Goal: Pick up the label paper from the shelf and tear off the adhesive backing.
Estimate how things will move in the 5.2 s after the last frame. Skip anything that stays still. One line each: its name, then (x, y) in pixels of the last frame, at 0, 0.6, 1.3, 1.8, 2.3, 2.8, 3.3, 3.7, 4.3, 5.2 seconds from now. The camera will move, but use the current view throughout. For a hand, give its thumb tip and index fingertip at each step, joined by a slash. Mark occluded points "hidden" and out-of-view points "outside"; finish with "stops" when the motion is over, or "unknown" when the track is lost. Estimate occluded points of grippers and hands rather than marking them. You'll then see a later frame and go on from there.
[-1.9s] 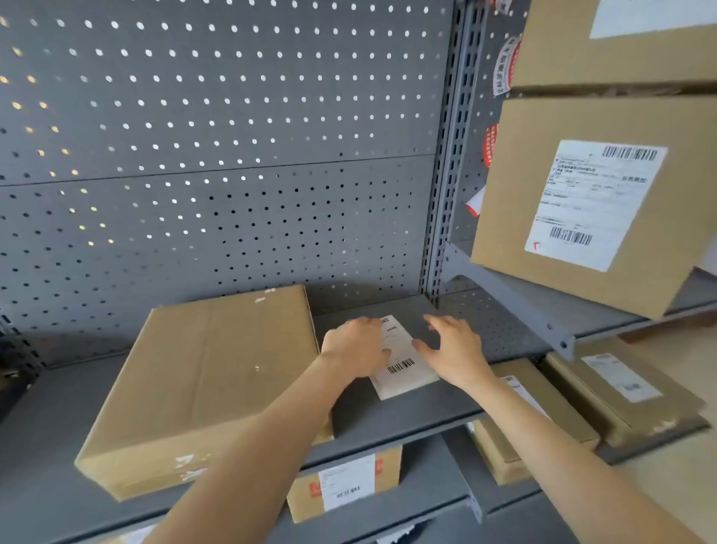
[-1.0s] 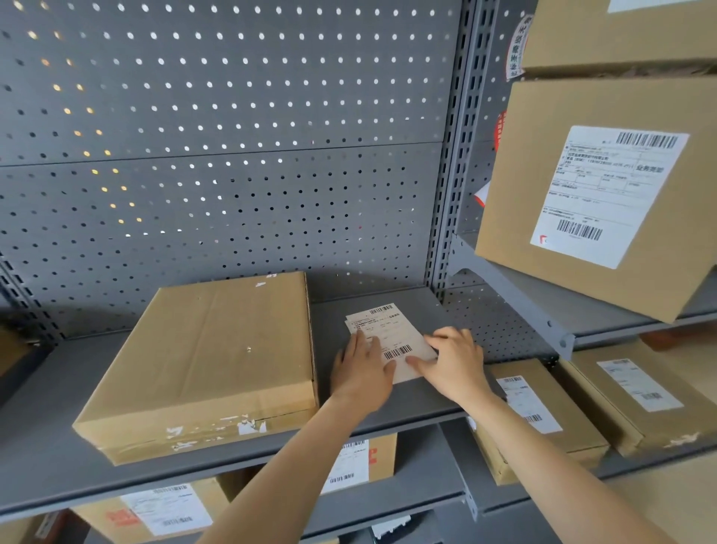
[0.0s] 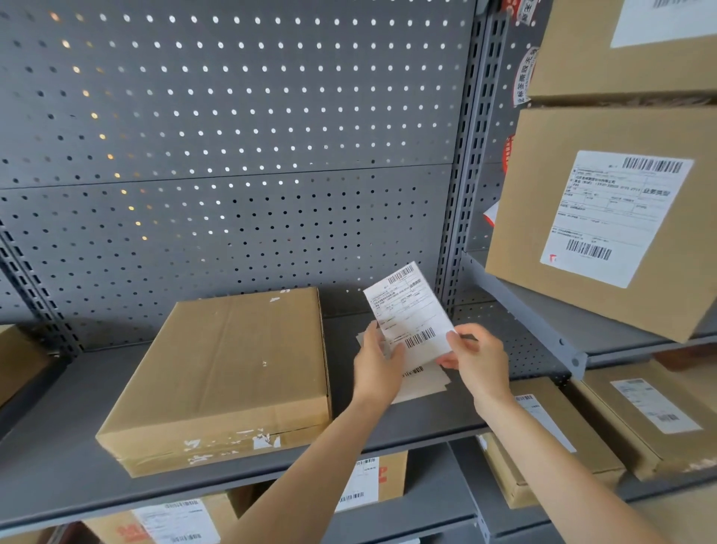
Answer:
white printed shipping label: (409, 317) (406, 339) (414, 317) (411, 331) (398, 330) (396, 329) (396, 331) (398, 346) (396, 339) (396, 335)
left hand: (399, 342)/(387, 319) (380, 364)/(387, 356) (406, 379)/(395, 357) (388, 353)/(401, 360) (375, 350)/(371, 329) (370, 345)/(367, 322) (371, 346)/(365, 320) (384, 348)/(383, 326) (417, 355)/(416, 348) (396, 340)/(401, 342)
right hand: (452, 335)/(449, 336) (444, 357)/(438, 351) (463, 321)/(454, 312) (454, 336)/(449, 330) (446, 345)/(438, 347) (442, 366)/(436, 360) (442, 365)/(437, 360) (430, 361)/(425, 357) (424, 354)/(417, 356) (434, 359)/(426, 362)

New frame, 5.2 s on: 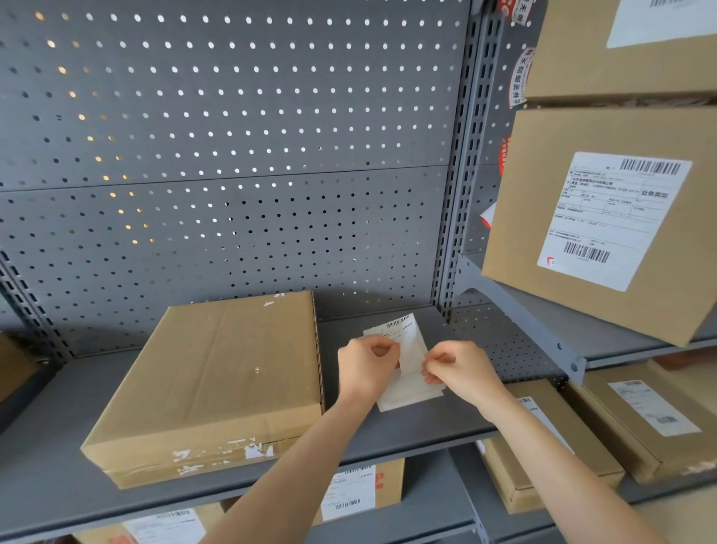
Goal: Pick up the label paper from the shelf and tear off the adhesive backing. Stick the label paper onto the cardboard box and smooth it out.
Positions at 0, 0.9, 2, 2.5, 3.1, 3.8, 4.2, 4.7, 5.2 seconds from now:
white printed shipping label: (392, 340) (389, 342) (341, 325) (319, 312) (283, 278) (271, 283) (245, 291) (191, 307) (166, 277)
off-white label backing sheet: (413, 353) (424, 366) (418, 353) (400, 351) (394, 373) (380, 375) (367, 370) stops
left hand: (391, 344)/(397, 347) (362, 316)/(372, 329) (291, 293)/(293, 307) (262, 279)/(278, 282) (225, 251)/(242, 250) (204, 254)/(220, 250) (177, 264)/(194, 262) (146, 283)/(159, 280) (166, 303)/(169, 299)
right hand: (431, 364)/(422, 367) (444, 366)/(439, 372) (447, 369)/(442, 380) (448, 374)/(443, 386) (442, 375)/(438, 388) (399, 378)/(422, 376) (282, 317)/(279, 332) (177, 276)/(171, 291) (182, 291)/(179, 303)

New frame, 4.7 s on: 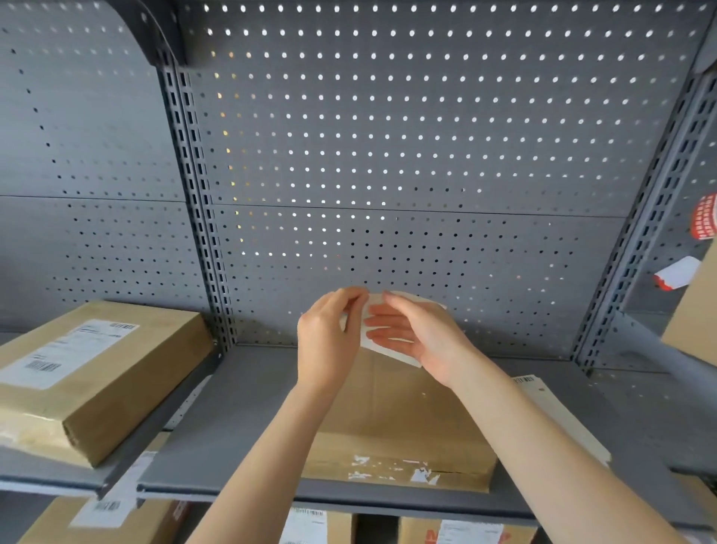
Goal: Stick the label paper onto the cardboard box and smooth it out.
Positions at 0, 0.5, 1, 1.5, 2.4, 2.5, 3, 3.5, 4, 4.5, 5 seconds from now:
white printed shipping label: (387, 325) (362, 295) (373, 304) (385, 313) (387, 332) (390, 334) (390, 342) (391, 348) stops
left hand: (354, 298)/(362, 297) (363, 318)/(366, 314) (332, 293)/(333, 308) (355, 315)/(360, 311) (358, 339)/(359, 322) (361, 344)/(361, 322) (366, 358)/(361, 335) (368, 374)/(359, 339) (369, 380)/(360, 337) (370, 384)/(365, 342) (371, 384)/(363, 331)
right hand: (381, 296)/(369, 308) (371, 309)/(364, 318) (395, 308)/(383, 307) (405, 324)/(400, 329) (418, 341)/(418, 334) (419, 343)/(420, 337) (420, 353)/(422, 347) (417, 360)/(422, 350) (410, 384)/(422, 357) (410, 385)/(423, 357) (408, 383)/(419, 342)

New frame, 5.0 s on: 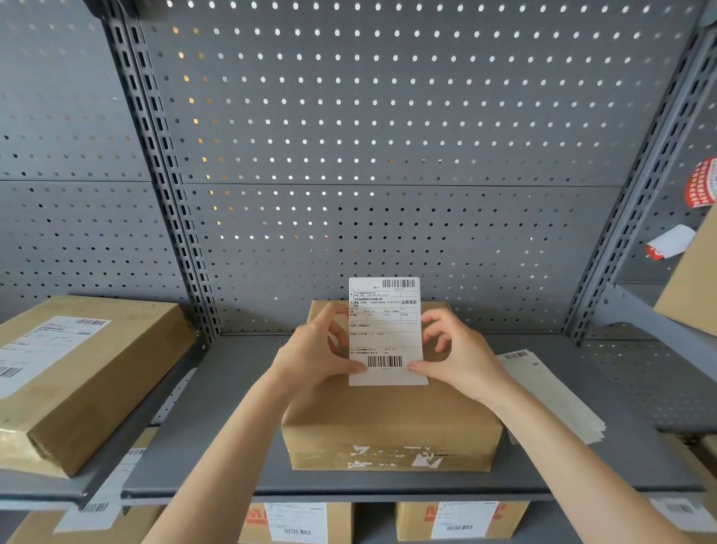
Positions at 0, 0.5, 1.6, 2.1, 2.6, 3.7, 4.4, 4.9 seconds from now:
white printed shipping label: (385, 332) (386, 332) (385, 337) (386, 339) (385, 339) (384, 343) stops
left hand: (367, 370)/(356, 315) (364, 356)/(354, 314) (365, 342)/(356, 315) (362, 344)/(355, 313) (360, 337)/(355, 311) (356, 324)/(353, 306) (358, 326)/(354, 305) (353, 315)/(353, 304)
right hand: (406, 366)/(415, 324) (404, 356)/(417, 322) (404, 344)/(414, 319) (402, 343)/(412, 318) (402, 340)/(412, 317) (400, 325)/(409, 308) (397, 327)/(407, 307) (400, 315)/(406, 303)

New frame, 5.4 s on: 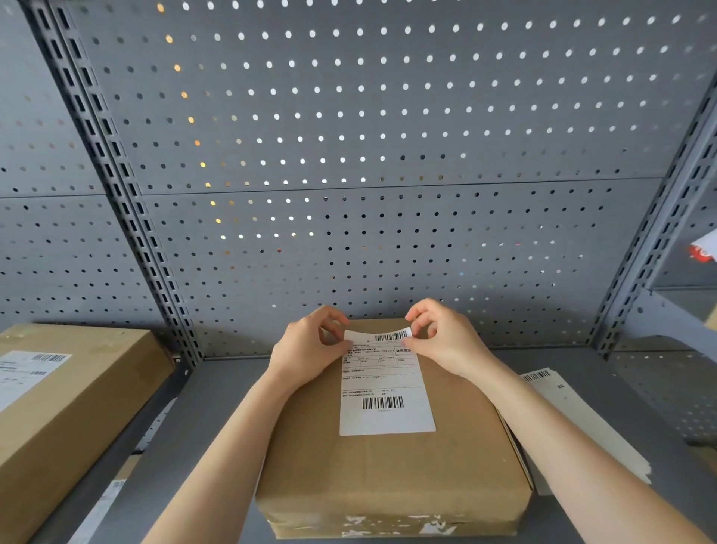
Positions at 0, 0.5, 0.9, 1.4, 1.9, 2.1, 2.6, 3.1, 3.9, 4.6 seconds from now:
left hand: (350, 341)/(348, 325) (346, 334)/(349, 320) (346, 335)/(350, 321) (343, 331)/(355, 319) (371, 361)/(366, 325) (366, 354)/(364, 325) (371, 370)/(379, 336) (363, 361)/(372, 340) (366, 384)/(383, 366) (354, 366)/(352, 339)
right hand: (399, 340)/(406, 321) (403, 332)/(406, 318) (406, 328)/(405, 316) (409, 335)/(397, 318) (387, 359)/(393, 320) (397, 354)/(403, 319) (395, 369)/(378, 339) (401, 364)/(389, 333) (401, 390)/(379, 367) (412, 364)/(413, 338)

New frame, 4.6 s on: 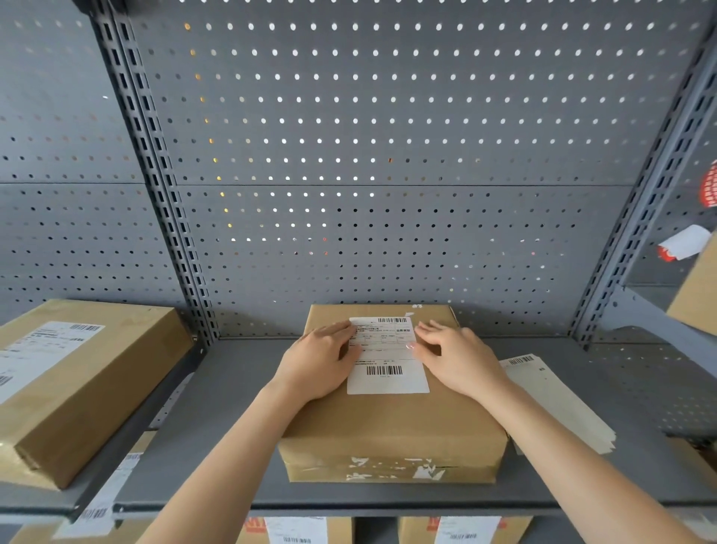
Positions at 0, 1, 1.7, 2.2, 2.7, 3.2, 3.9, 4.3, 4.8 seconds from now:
left hand: (360, 339)/(357, 319) (373, 369)/(358, 323) (381, 390)/(357, 321) (384, 384)/(387, 342) (371, 372)/(365, 334) (352, 361)/(352, 328) (389, 400)/(339, 327) stops
right hand: (410, 340)/(412, 319) (411, 367)/(412, 325) (406, 396)/(415, 326) (393, 395)/(380, 350) (408, 376)/(406, 338) (390, 395)/(368, 361) (382, 364)/(362, 342) (356, 349)/(346, 324) (366, 334)/(358, 313)

